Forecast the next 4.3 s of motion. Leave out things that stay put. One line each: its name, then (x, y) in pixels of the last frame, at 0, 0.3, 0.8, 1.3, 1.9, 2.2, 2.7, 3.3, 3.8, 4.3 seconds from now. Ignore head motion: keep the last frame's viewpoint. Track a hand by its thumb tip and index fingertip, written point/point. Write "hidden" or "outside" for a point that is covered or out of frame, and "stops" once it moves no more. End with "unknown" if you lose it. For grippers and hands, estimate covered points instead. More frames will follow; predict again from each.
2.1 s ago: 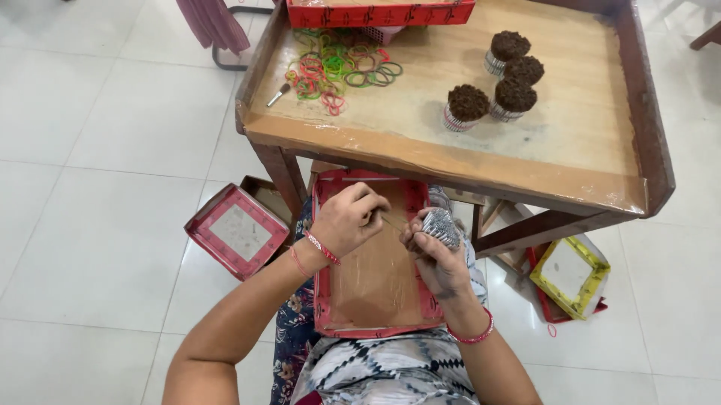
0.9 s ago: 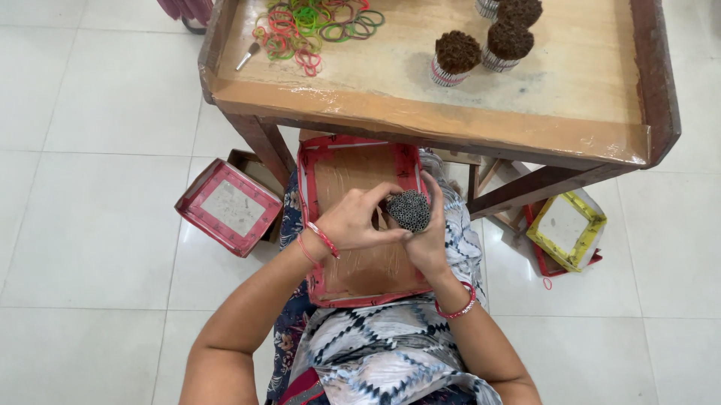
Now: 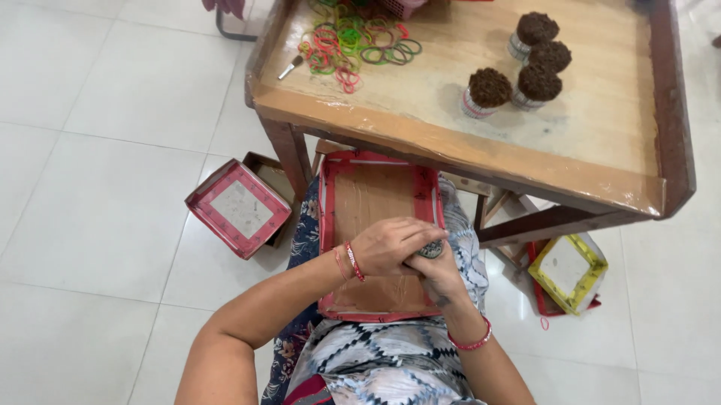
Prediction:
bundle of brown brush heads with silver ferrules: (429, 247) (437, 238) (444, 106) (430, 104) (402, 78) (470, 72) (459, 108) (458, 112) (455, 106) (452, 99)
left hand: (421, 266)/(447, 229) (430, 259)/(457, 226) (432, 127)/(428, 85) (474, 56)/(477, 19) (409, 102)/(411, 65) (474, 94)/(487, 51) (459, 128)/(464, 101) (454, 134)/(459, 101) (474, 109)/(480, 86) (456, 113)/(464, 87)
right hand: (406, 255)/(412, 231) (422, 236)/(429, 212) (429, 108)/(443, 115) (486, 112)/(494, 108) (437, 133)/(425, 117) (473, 133)/(474, 118) (499, 139)/(498, 131) (500, 139)/(501, 130) (497, 137)/(501, 132) (496, 139)/(500, 137)

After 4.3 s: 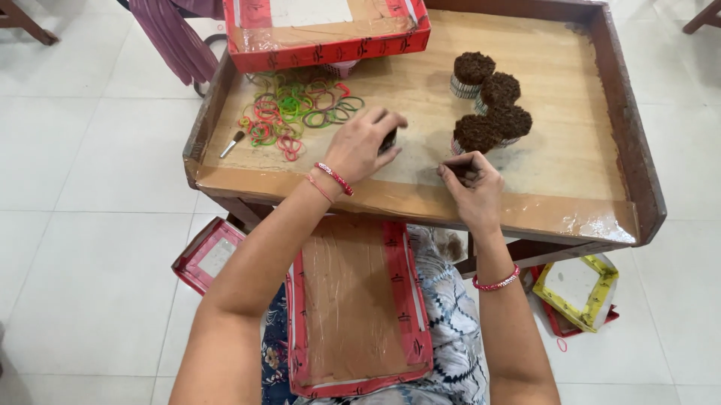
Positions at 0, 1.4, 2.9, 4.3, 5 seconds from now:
bundle of brown brush heads with silver ferrules: (386, 141) (388, 148) (386, 134) (485, 85) (485, 85)
red cardboard tray with brown taped bottom: (357, 306) hidden hidden (365, 291) (408, 211)
left hand: (399, 150)/(400, 126) (404, 164)/(399, 130) (398, 143)/(398, 118) (306, 323)/(297, 293) (302, 263)/(295, 222)
right hand: (443, 167)/(448, 164) (420, 156)/(425, 140) (444, 161)/(447, 158) (439, 316)/(443, 295) unknown

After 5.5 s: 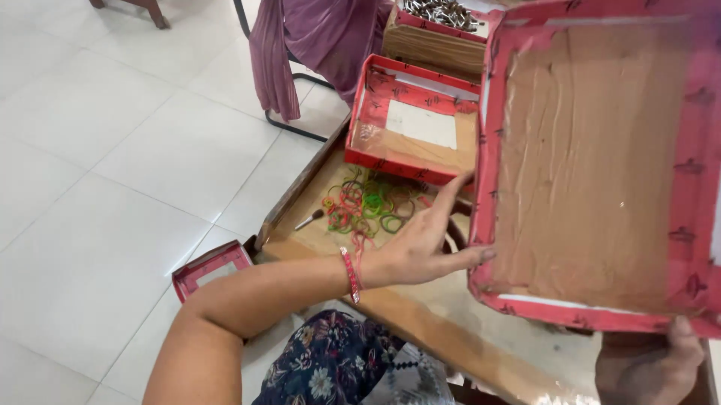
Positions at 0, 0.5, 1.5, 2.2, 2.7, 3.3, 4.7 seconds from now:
red cardboard tray with brown taped bottom: (603, 169) (566, 36) (554, 93) (452, 12) hidden hidden hidden
red and white tray of loose brush heads: (445, 17) (445, 17) (387, 31) (297, 63) (387, 96) (427, 351) (432, 371)
left hand: (483, 250)/(469, 168) (479, 83)/(464, 65) (324, 41)/(319, 38) (220, 91)/(217, 88) (240, 63)/(247, 55) (311, 302)/(318, 281) (349, 313)/(351, 301)
right hand: (674, 317)/(668, 271) (588, 127)/(587, 116) (603, 154)/(593, 155) (516, 59)/(517, 63) (571, 39)/(519, 47) (551, 344)/(538, 330) (524, 362)/(531, 344)

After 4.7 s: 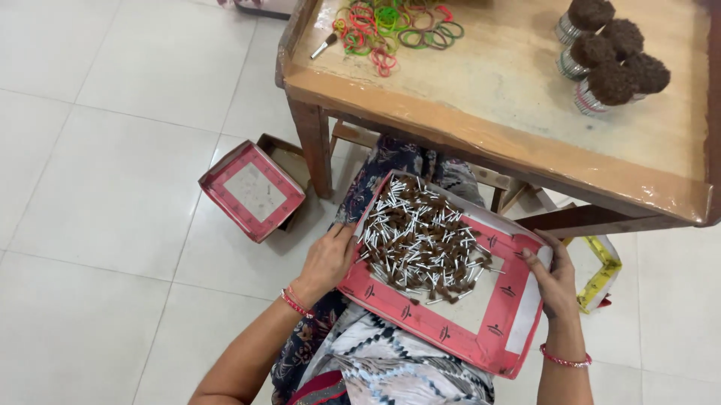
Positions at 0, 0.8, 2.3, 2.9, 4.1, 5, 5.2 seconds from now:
red and white tray of loose brush heads: (442, 273) (438, 269) (440, 248) stops
left hand: (354, 238)/(354, 226) (411, 209)/(398, 187) (418, 266)/(443, 231) (418, 257)/(415, 248) (425, 236)/(433, 228) (420, 254)/(420, 244) (418, 239)/(419, 230)
right hand: (529, 249)/(537, 231) (391, 327)/(392, 307) (425, 255)/(417, 247) (451, 243)/(442, 234) (432, 244)/(420, 235) (445, 245)/(438, 235) (433, 247)/(426, 236)

